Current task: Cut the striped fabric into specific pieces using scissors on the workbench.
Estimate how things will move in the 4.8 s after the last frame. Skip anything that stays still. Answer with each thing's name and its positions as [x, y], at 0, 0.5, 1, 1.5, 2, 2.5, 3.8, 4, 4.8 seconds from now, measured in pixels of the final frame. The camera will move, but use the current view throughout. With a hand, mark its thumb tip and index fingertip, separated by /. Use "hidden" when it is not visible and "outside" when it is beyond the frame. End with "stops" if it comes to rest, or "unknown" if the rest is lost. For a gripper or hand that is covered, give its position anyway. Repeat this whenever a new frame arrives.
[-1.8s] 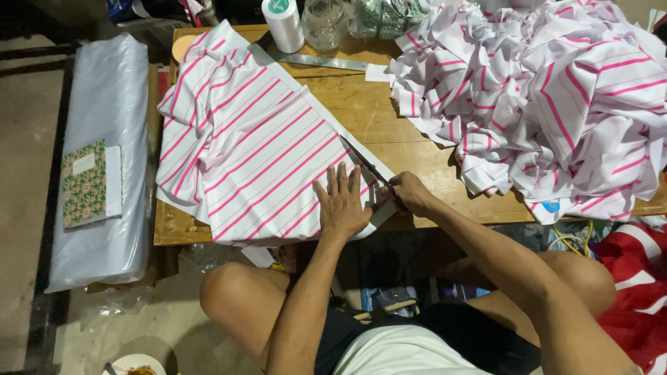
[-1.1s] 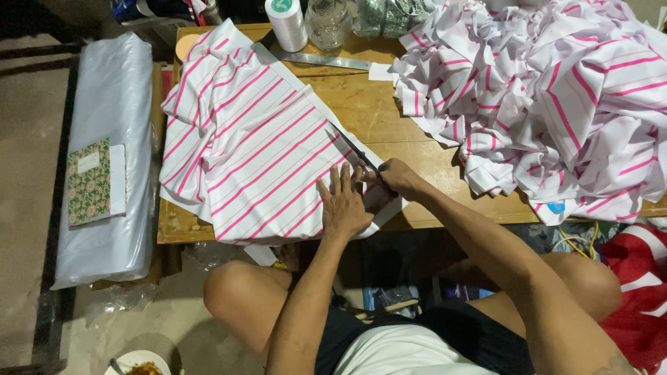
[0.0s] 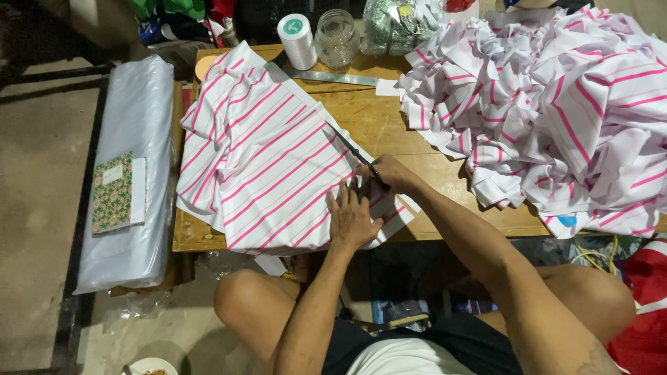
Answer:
white fabric panel with pink stripes: [273, 161] [288, 160] [286, 170] [287, 163] [282, 165] [276, 171] stops
black tailor's scissors: [362, 158] [401, 171] [457, 190] [468, 200] [422, 228] [400, 211] [383, 194] [383, 193] [374, 183]
long white fabric strip: [394, 191] [380, 137] [411, 165] [426, 163] [421, 171] stops
left hand: [380, 223]/[364, 201] [377, 201]/[359, 181] [356, 206]/[325, 173] [371, 201]/[340, 170] [369, 201]/[342, 172] [368, 204]/[340, 176] [368, 210]/[340, 180] stops
right hand: [364, 173]/[366, 183] [414, 201]/[417, 193] [467, 217]/[469, 211] [458, 220]/[473, 236] [420, 249]/[437, 256] [391, 226]/[413, 238] [379, 212]/[396, 224] [383, 213]/[393, 222] [381, 201]/[384, 213]

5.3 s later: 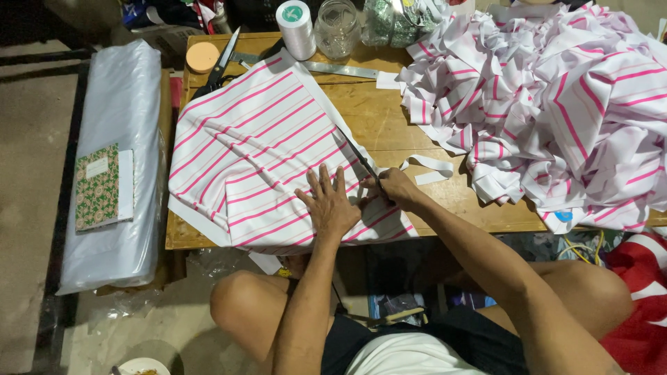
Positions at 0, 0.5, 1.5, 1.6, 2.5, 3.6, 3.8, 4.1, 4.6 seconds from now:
white fabric panel with pink stripes: [273, 160] [273, 161] [274, 161] [273, 161] [289, 184] [320, 197] stops
black tailor's scissors: [368, 168] [359, 158] [349, 144] [350, 144] [376, 183] [466, 192] [435, 214] [417, 217] [392, 200]
left hand: [357, 205]/[339, 169] [354, 209]/[340, 170] [360, 208]/[340, 181] [362, 208]/[340, 179] [400, 244]/[384, 225] [371, 190]/[343, 157] stops
right hand: [367, 184]/[374, 193] [366, 177]/[362, 183] [357, 158]/[352, 161] [360, 158]/[355, 162] [392, 198]/[385, 200] [457, 206]/[465, 220] [438, 230]/[448, 241] [416, 241]/[430, 248] [388, 221]/[404, 229]

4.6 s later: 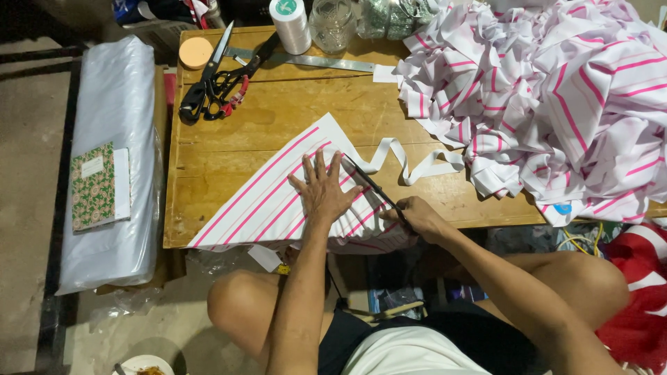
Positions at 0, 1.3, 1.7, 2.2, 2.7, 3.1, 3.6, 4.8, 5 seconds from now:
black tailor's scissors: [382, 196] [372, 187] [371, 186] [365, 178] [357, 170] [350, 163] [347, 159] [409, 158] [440, 162]
left hand: [362, 190]/[336, 154] [362, 192]/[337, 159] [362, 193]/[337, 159] [359, 193]/[337, 159] [347, 199]/[336, 161] [342, 199]/[335, 162] [344, 203]/[335, 163] [360, 192]/[333, 160] [361, 193]/[334, 161]
right hand: [379, 217]/[395, 225] [368, 204]/[384, 215] [370, 204]/[380, 212] [362, 192]/[374, 201] [355, 186]/[362, 196] [352, 181]/[354, 190] [340, 172]/[358, 186] [409, 186]/[414, 185] [442, 190]/[450, 184]

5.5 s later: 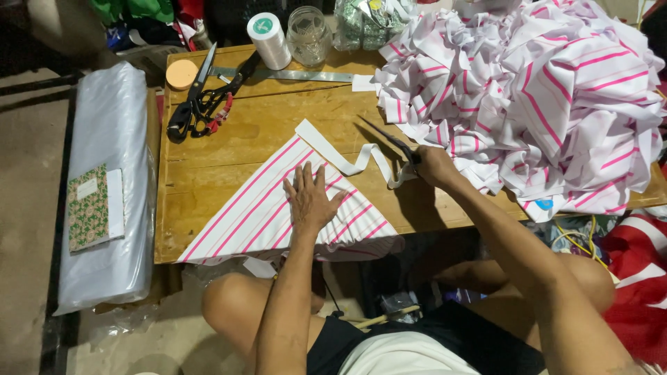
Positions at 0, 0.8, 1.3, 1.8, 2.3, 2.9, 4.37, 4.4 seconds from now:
white fabric panel with pink stripes: [295, 205] [294, 207] [292, 208] [292, 208] [292, 211] [296, 228] [360, 214] [360, 214]
black tailor's scissors: [399, 144] [380, 137] stops
long white fabric strip: [369, 150] [369, 153] [381, 178] [369, 163] [403, 167] hidden hidden hidden
left hand: [346, 195]/[321, 168] [345, 196]/[321, 170] [339, 197]/[319, 171] [343, 196]/[320, 171] [344, 197]/[320, 172] [334, 184]/[329, 186] [358, 184]/[358, 151] [357, 183]/[359, 156]
right hand: [418, 166]/[417, 158] [396, 184]/[394, 181] [383, 185]/[383, 188] [388, 208]/[366, 170] [421, 160]/[414, 157] [355, 223]/[359, 203] [350, 154]/[347, 154] [352, 154]/[349, 153]

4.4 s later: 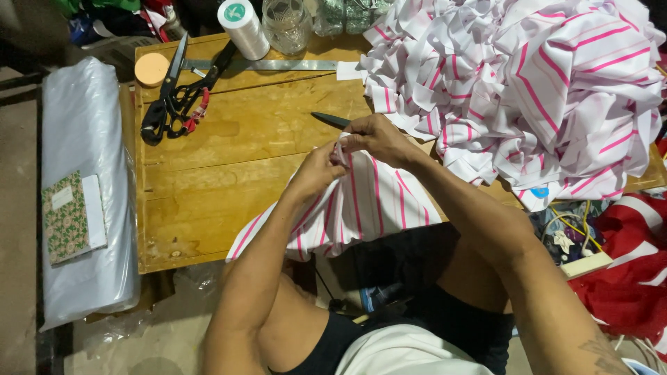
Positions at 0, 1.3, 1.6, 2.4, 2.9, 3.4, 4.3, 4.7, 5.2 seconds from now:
white fabric panel with pink stripes: [349, 203] [256, 156] [254, 172] [252, 182] [248, 185] [247, 184] [244, 189] [238, 186] [238, 184]
black tailor's scissors: [342, 123] [342, 123] [342, 123] [342, 123] [342, 123] [342, 123] [371, 130] [370, 140] [414, 202]
left hand: [345, 172]/[346, 143] [282, 181]/[278, 142] [258, 162]/[224, 158] [284, 160]/[267, 138] [277, 184]/[253, 143] [281, 149]/[252, 125] [281, 144]/[251, 128] [353, 190]/[322, 168] [356, 191]/[327, 173]
right hand: [337, 142]/[334, 141] [335, 238]/[324, 222] [376, 170]/[376, 159] [385, 164]/[384, 163] [373, 194]/[363, 188] [373, 201]/[360, 192] [399, 160]/[399, 155] [384, 166]/[387, 152] [410, 204]/[421, 210]

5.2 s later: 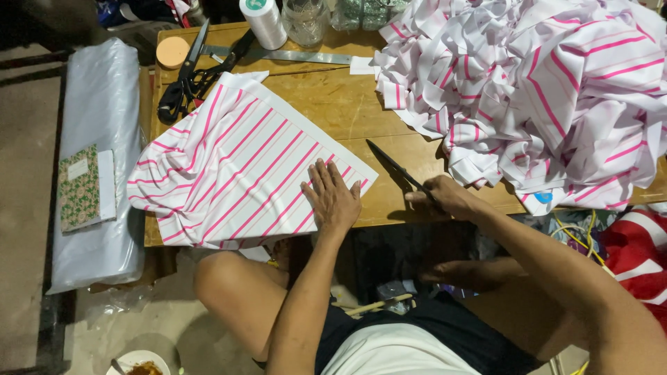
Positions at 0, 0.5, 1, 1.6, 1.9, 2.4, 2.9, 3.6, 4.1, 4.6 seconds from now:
black tailor's scissors: [407, 178] [419, 220] [398, 208] [392, 207] [384, 200] [372, 194] [368, 191] [355, 179] [345, 168] [333, 160]
left hand: [358, 183]/[332, 164] [356, 186]/[331, 169] [354, 187]/[331, 171] [358, 188]/[332, 171] [356, 188]/[332, 172] [359, 191]/[333, 172] [359, 192]/[335, 172] [355, 193]/[341, 178] [350, 199]/[342, 181] [346, 200]/[343, 189]
right hand: [411, 200]/[421, 206] [430, 239]/[451, 244] [404, 228]/[426, 233] [400, 228]/[422, 234] [392, 225]/[414, 229] [382, 217]/[403, 222] [378, 211]/[394, 217] [375, 197]/[376, 205] [368, 187]/[364, 194] [350, 178]/[354, 187]

